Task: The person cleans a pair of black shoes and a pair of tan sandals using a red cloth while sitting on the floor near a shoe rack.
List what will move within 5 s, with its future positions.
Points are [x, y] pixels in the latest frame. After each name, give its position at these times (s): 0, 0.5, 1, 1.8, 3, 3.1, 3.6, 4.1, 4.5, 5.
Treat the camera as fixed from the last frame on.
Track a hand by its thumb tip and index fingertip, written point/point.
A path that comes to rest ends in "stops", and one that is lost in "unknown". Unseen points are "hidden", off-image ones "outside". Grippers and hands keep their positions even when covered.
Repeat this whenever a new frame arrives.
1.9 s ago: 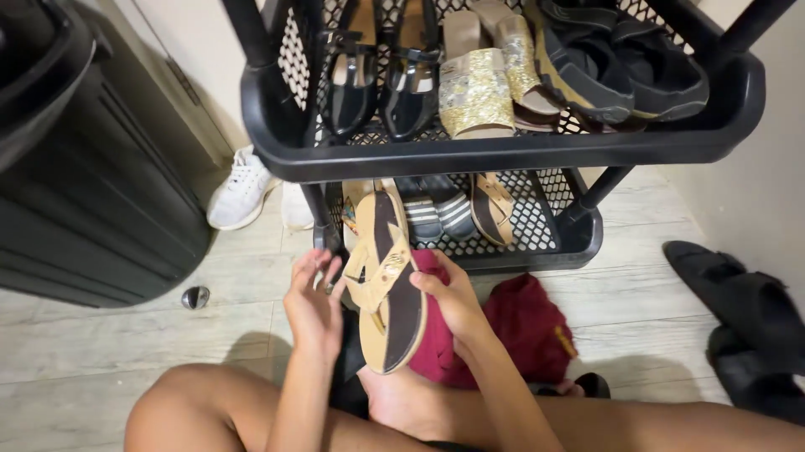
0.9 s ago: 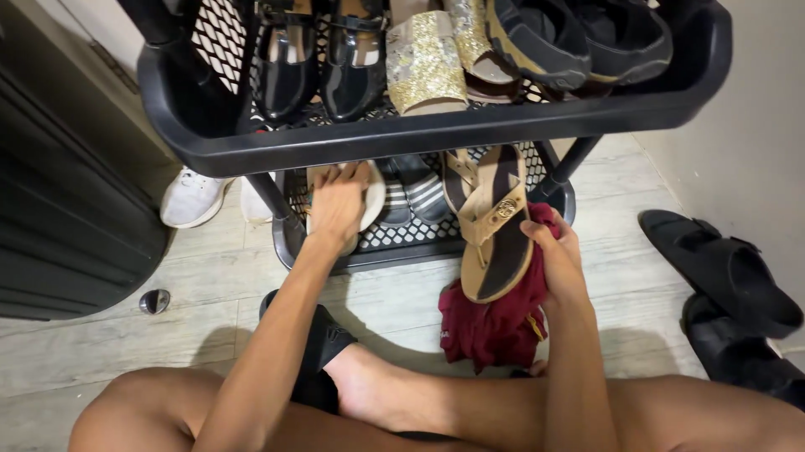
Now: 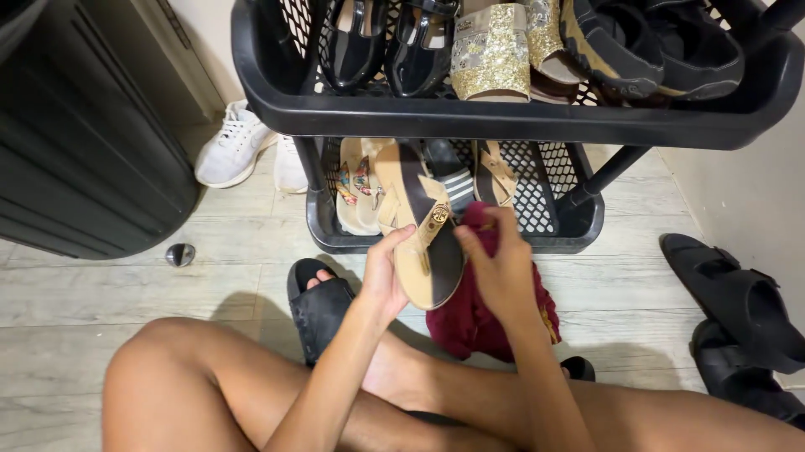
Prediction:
tan and dark brown thong sandal: [416, 226] [367, 235] [371, 243] [392, 247] [393, 241] [393, 238] [374, 230] [383, 222] [381, 224] [426, 247]
red cloth with yellow trim: [478, 308] [495, 311] [499, 311] [506, 308] [472, 321] [474, 313] [475, 312] [495, 308] [496, 321] [478, 298]
left hand: [407, 227]/[432, 221] [336, 233]/[383, 218] [355, 245]/[392, 230] [374, 241]/[404, 234] [372, 236]/[400, 235] [368, 236]/[398, 233] [352, 227]/[385, 216] [366, 229]/[407, 221] [366, 228]/[403, 218] [388, 240]/[423, 231]
right hand: [456, 232]/[475, 216] [392, 300]/[380, 289] [385, 307]/[383, 292] [419, 271]/[429, 260] [438, 291]/[420, 275] [439, 268]/[438, 248] [435, 278]/[422, 250] [396, 291]/[390, 267] [395, 307]/[388, 284] [459, 241]/[457, 212]

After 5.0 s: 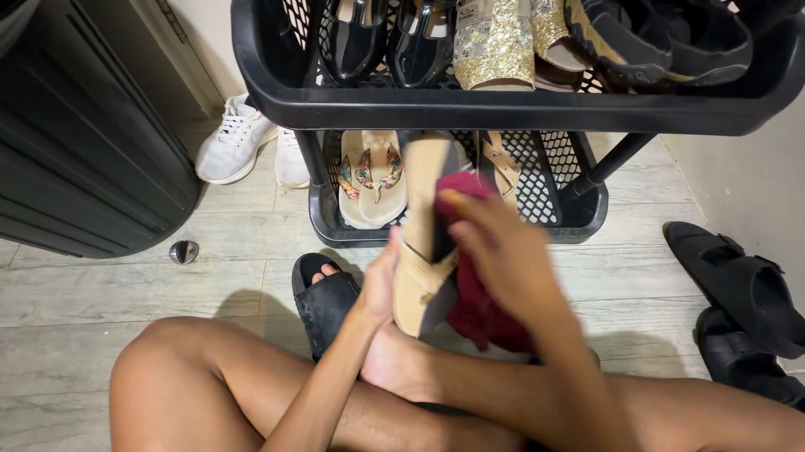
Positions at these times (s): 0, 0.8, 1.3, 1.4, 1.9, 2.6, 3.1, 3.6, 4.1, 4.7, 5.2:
tan and dark brown thong sandal: [426, 239] [434, 274] [428, 280] [420, 279] [382, 248] [413, 266] [418, 273] [391, 263] [436, 286] [457, 295] [458, 300]
red cloth with yellow trim: [481, 289] [509, 301] [516, 298] [518, 292] [523, 292] [521, 300] [529, 298] [527, 298] [517, 309] [512, 310] [519, 311]
left hand: [388, 232]/[423, 223] [429, 260]/[459, 241] [420, 270]/[447, 247] [410, 269]/[436, 248] [358, 250]/[393, 243] [398, 264]/[423, 244] [407, 269]/[438, 265] [372, 253]/[398, 246] [419, 277]/[446, 259] [445, 294]/[476, 278] [445, 292]/[484, 285]
right hand: [460, 232]/[458, 203] [451, 243]/[443, 222] [449, 239]/[439, 211] [437, 257]/[420, 231] [435, 249]/[415, 208] [455, 234]/[444, 197] [455, 235]/[442, 212] [420, 261]/[408, 228] [473, 234]/[460, 203] [500, 221]/[497, 192] [491, 235]/[484, 196]

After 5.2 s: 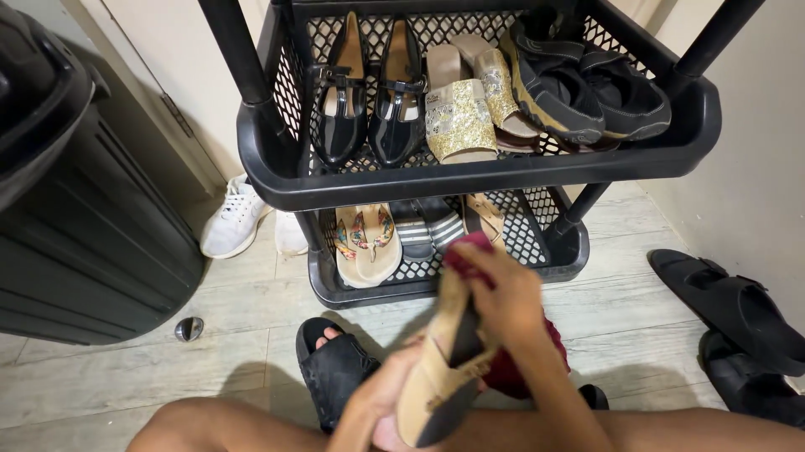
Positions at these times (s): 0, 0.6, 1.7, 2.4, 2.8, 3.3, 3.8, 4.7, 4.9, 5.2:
tan and dark brown thong sandal: [448, 345] [389, 308] [437, 345] [420, 333] [400, 318] [429, 341] [373, 308] [363, 303] [330, 301] [354, 302]
left hand: [435, 339]/[471, 329] [366, 300]/[396, 294] [420, 324]/[452, 318] [390, 309]/[426, 304] [382, 305]/[422, 302] [413, 317]/[453, 321] [351, 293]/[383, 285] [346, 293]/[373, 285] [316, 296]/[354, 278] [333, 295]/[358, 279]
right hand: [473, 280]/[462, 246] [413, 309]/[394, 280] [467, 283]/[456, 252] [438, 300]/[419, 276] [443, 293]/[426, 266] [472, 268]/[459, 242] [401, 317]/[390, 297] [404, 325]/[394, 307] [380, 366]/[371, 345] [401, 327]/[393, 299]

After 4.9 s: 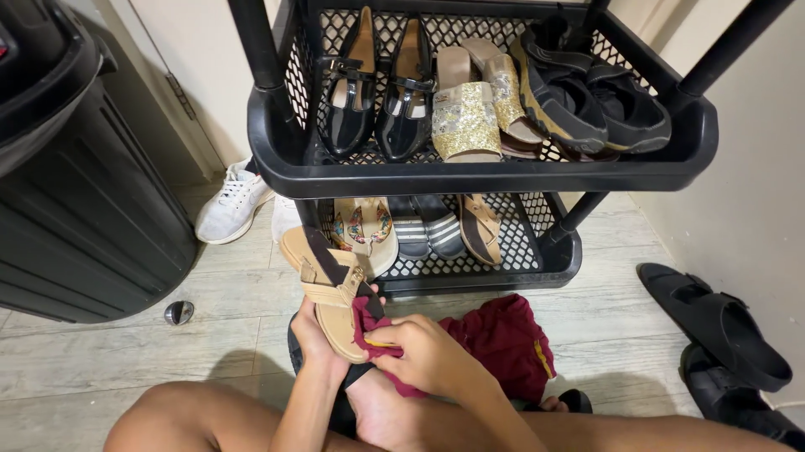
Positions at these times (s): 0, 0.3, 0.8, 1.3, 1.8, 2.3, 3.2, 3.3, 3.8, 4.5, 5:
tan and dark brown thong sandal: [330, 293] [353, 295] [340, 279] [314, 272] [361, 284] [332, 295] [374, 302] [373, 301] [356, 298] [359, 299] [359, 291]
red cloth with yellow trim: [488, 348] [492, 343] [486, 343] [481, 341] [486, 343] [487, 344] [493, 343] [494, 342] [464, 342] [465, 337] [463, 324]
left hand: [316, 287]/[354, 271] [332, 287]/[357, 272] [334, 286]/[361, 280] [304, 268]/[342, 264] [355, 292]/[381, 286] [311, 287]/[341, 274] [353, 292]/[386, 287] [352, 294]/[386, 286] [335, 291]/[363, 273] [338, 290]/[362, 275] [345, 278]/[370, 267]
right hand: [377, 357]/[369, 337] [399, 321]/[393, 293] [369, 357]/[361, 339] [360, 344]/[366, 328] [378, 325]/[385, 312] [384, 325]/[384, 312] [412, 299]/[414, 283] [409, 302]/[413, 287] [541, 316]/[536, 261] [384, 431]/[356, 398] [381, 428]/[360, 395]

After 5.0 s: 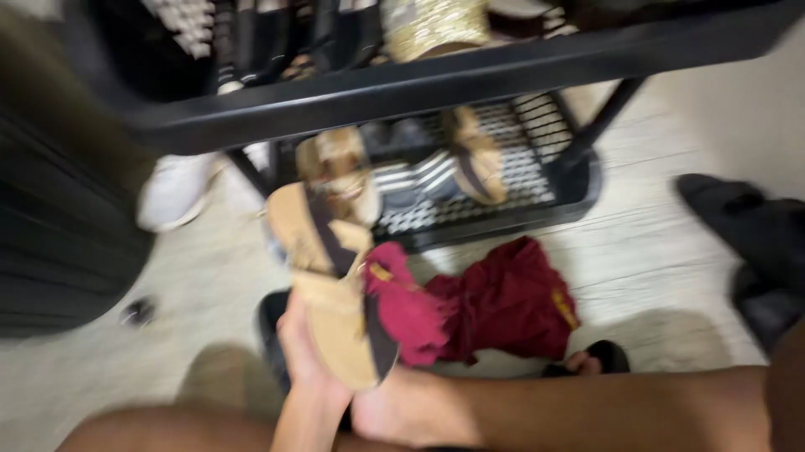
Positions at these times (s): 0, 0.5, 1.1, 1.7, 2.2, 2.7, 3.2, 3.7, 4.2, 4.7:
tan and dark brown thong sandal: [331, 286] [326, 294] [325, 288] [323, 293] [310, 286] [290, 293] [315, 298] [359, 298] [328, 298] [350, 274]
red cloth with yellow trim: [470, 304] [467, 319] [458, 317] [492, 335] [496, 334] [509, 343] [516, 337] [519, 332] [518, 345] [508, 343]
left hand: [308, 274]/[340, 253] [296, 291]/[328, 269] [299, 284]/[335, 262] [293, 279]/[337, 256] [283, 287]/[317, 263] [276, 298]/[319, 266] [300, 298]/[328, 278] [336, 296]/[363, 281] [305, 294]/[337, 275] [323, 276]/[350, 271]
right hand: [393, 432]/[364, 396] [394, 444]/[363, 400] [396, 307]/[391, 224] [378, 337]/[383, 309] [356, 348]/[351, 328] [346, 381]/[334, 348] [369, 352]/[354, 325] [400, 315]/[391, 291] [376, 373]/[366, 349] [373, 393]/[353, 356]

